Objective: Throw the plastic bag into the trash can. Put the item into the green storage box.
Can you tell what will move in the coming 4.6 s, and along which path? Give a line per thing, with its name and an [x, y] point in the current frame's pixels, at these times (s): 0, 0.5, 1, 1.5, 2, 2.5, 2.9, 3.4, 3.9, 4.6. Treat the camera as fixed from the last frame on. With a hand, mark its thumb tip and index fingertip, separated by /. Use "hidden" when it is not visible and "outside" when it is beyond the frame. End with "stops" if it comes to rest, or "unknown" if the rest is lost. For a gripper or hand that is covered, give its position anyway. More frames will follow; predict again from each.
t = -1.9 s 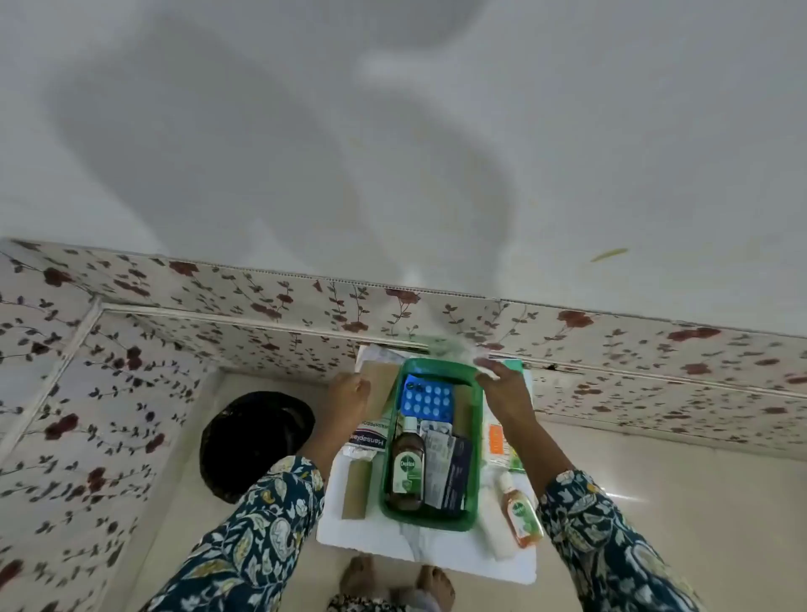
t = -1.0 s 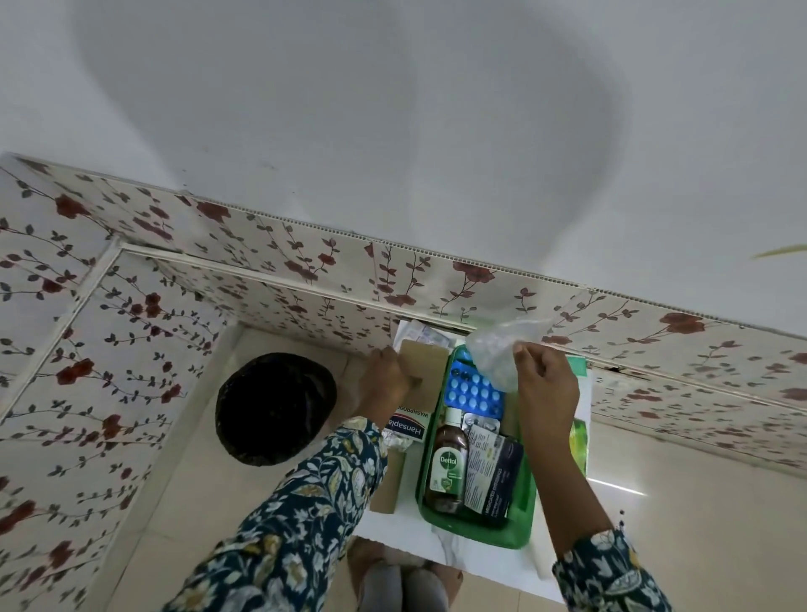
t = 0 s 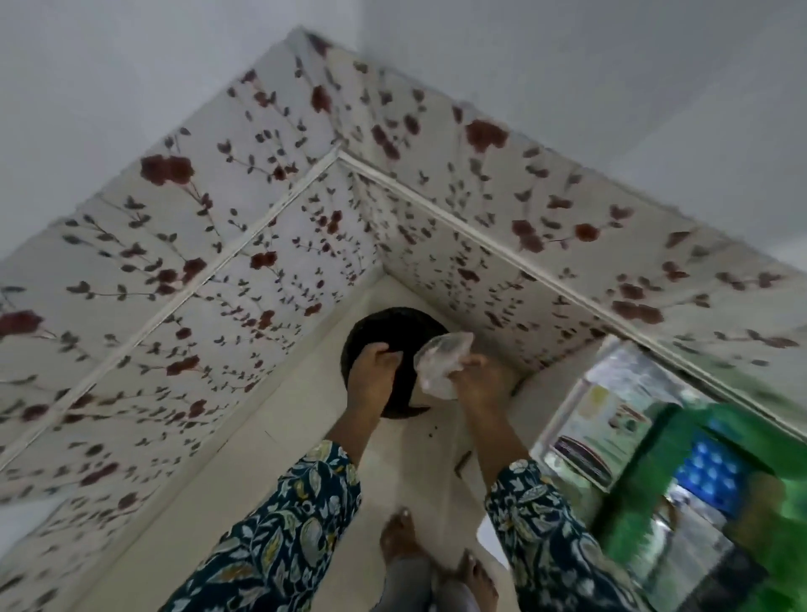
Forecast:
clear plastic bag: [440, 362] [403, 356] stops
brown cardboard piece: [473, 372] [388, 366] stops
tan bandage roll: hidden hidden hidden [559, 500] [525, 423] [537, 424] [598, 427] hidden hidden [710, 486]
Hansaplast plaster packet: [603, 435] [603, 435] [603, 435] [603, 435] [577, 424] [583, 430] [693, 455] [752, 494] [749, 492] [760, 495]
silver blister pack: [570, 483] [570, 483] [570, 483] [570, 483] [570, 483] [570, 483] [570, 483] [570, 483] [570, 483] [577, 418]
left hand: [401, 353]/[392, 347] [353, 360]/[358, 358] [459, 396]/[463, 397] [554, 533]/[535, 494] [534, 452]/[511, 429] [549, 453]/[528, 436] [615, 467]/[584, 431] [700, 486]/[720, 456] [686, 488]/[728, 450] [580, 453]/[539, 409]
right hand: [453, 376]/[456, 363] [413, 361]/[415, 362] [542, 439]/[525, 429] [672, 529]/[651, 503] [582, 443]/[606, 387] [614, 413]/[615, 378] [784, 453]/[744, 396] outside/[778, 494] [780, 559]/[755, 525] [607, 374]/[643, 365]

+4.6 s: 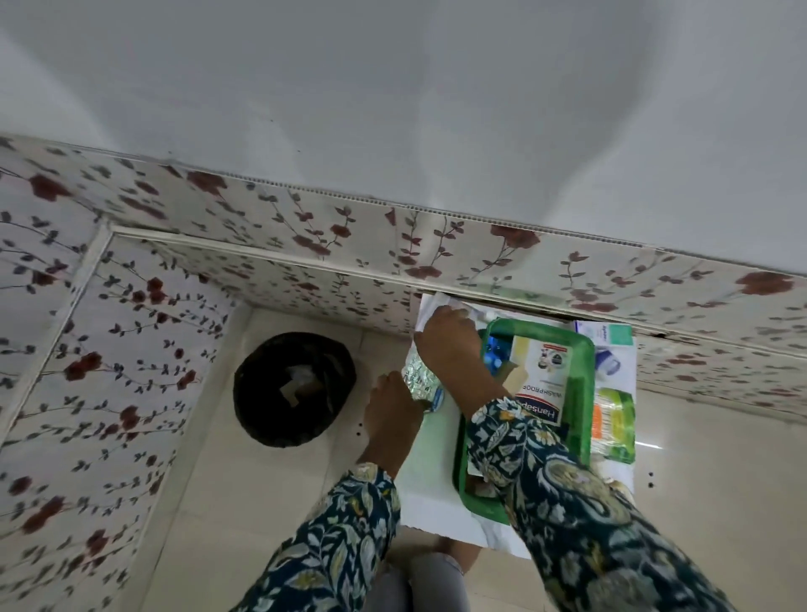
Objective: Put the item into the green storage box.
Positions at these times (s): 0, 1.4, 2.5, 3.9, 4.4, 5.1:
silver blister pack: [420, 376] [482, 413] [518, 498] stops
white and blue pill strip: [454, 309] [548, 371] [527, 408] stops
green cotton bud packet: [613, 424] hidden [616, 426] [520, 463] [521, 472] [535, 470]
small amber antiseptic bottle: hidden hidden [608, 493] [554, 382] [548, 380] [556, 386]
white gauze roll: [586, 533] [586, 533] hidden hidden hidden [597, 501]
left hand: [434, 402]/[396, 381] [465, 407]/[472, 408] [622, 474]/[627, 460] [481, 502]/[515, 450] [499, 480]/[524, 431] [519, 446]/[530, 425]
right hand: [423, 331]/[451, 309] [598, 391]/[579, 358] [629, 510]/[646, 501] [574, 407]/[578, 381] [558, 419]/[560, 378] [600, 520]/[606, 511]

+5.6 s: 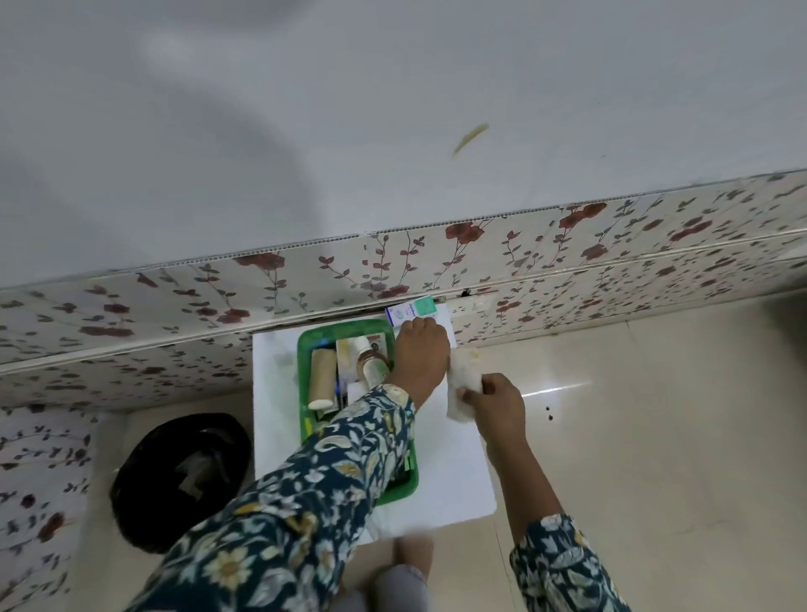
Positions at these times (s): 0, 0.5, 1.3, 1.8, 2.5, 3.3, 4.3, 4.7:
white gauze roll: [463, 384] [477, 377] [331, 363] stops
white and green medicine carton: [411, 310] [411, 310] [411, 310] [411, 310] [401, 318] [405, 328] [366, 422] [377, 421]
white ointment tube: hidden hidden hidden hidden [333, 321] [292, 338] [335, 410] [333, 411]
left hand: [428, 342]/[430, 330] [438, 357]/[433, 342] [356, 425]/[356, 393] [370, 390]/[379, 373] [309, 331]/[319, 329] [275, 357]/[274, 343] [345, 453]/[333, 429] [348, 445]/[331, 423]
right hand: [464, 391]/[469, 388] [475, 385]/[481, 378] [405, 388]/[392, 369] [427, 363]/[413, 357] [413, 329]/[406, 308] [413, 343]/[420, 321] [383, 423]/[391, 391] [385, 468]/[394, 428]

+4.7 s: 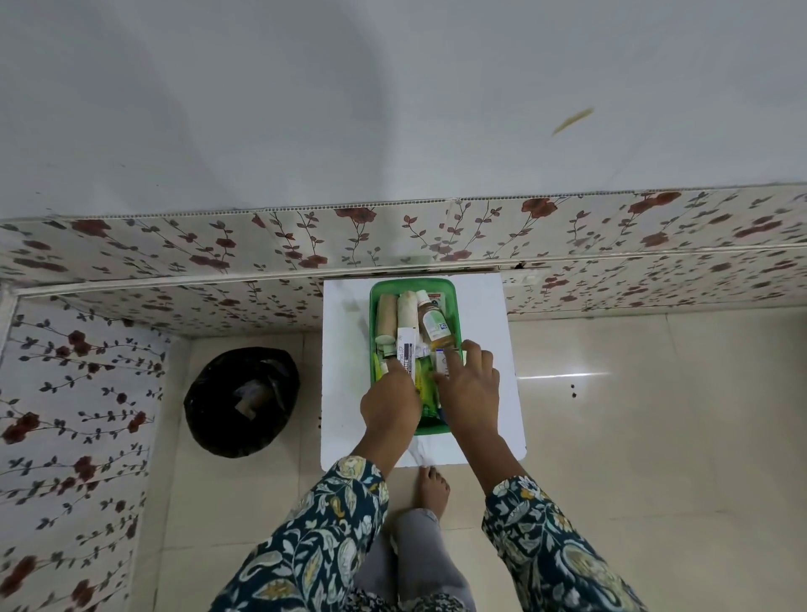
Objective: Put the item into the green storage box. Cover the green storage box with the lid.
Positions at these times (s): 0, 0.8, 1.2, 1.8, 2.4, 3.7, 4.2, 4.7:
white ointment tube: [406, 351] [402, 347] [402, 346] [388, 361] [388, 361] hidden hidden hidden
green lid with yellow label: hidden hidden hidden hidden [464, 318] [416, 344] stops
green storage box: [417, 356] [417, 356] [417, 356] [414, 356] [402, 362] [418, 354] stops
left hand: [410, 382]/[395, 363] [407, 388]/[404, 362] [403, 390]/[407, 361] [373, 383]/[376, 384] [361, 383]/[362, 386] [387, 390]/[385, 369] [403, 339]/[383, 276] [397, 340]/[364, 285]
right hand: [437, 407]/[448, 375] [456, 391]/[456, 350] [457, 423]/[459, 384] [478, 368]/[471, 361] [494, 354]/[499, 355] [454, 400]/[466, 392] [433, 315]/[440, 276] [442, 323]/[458, 287]

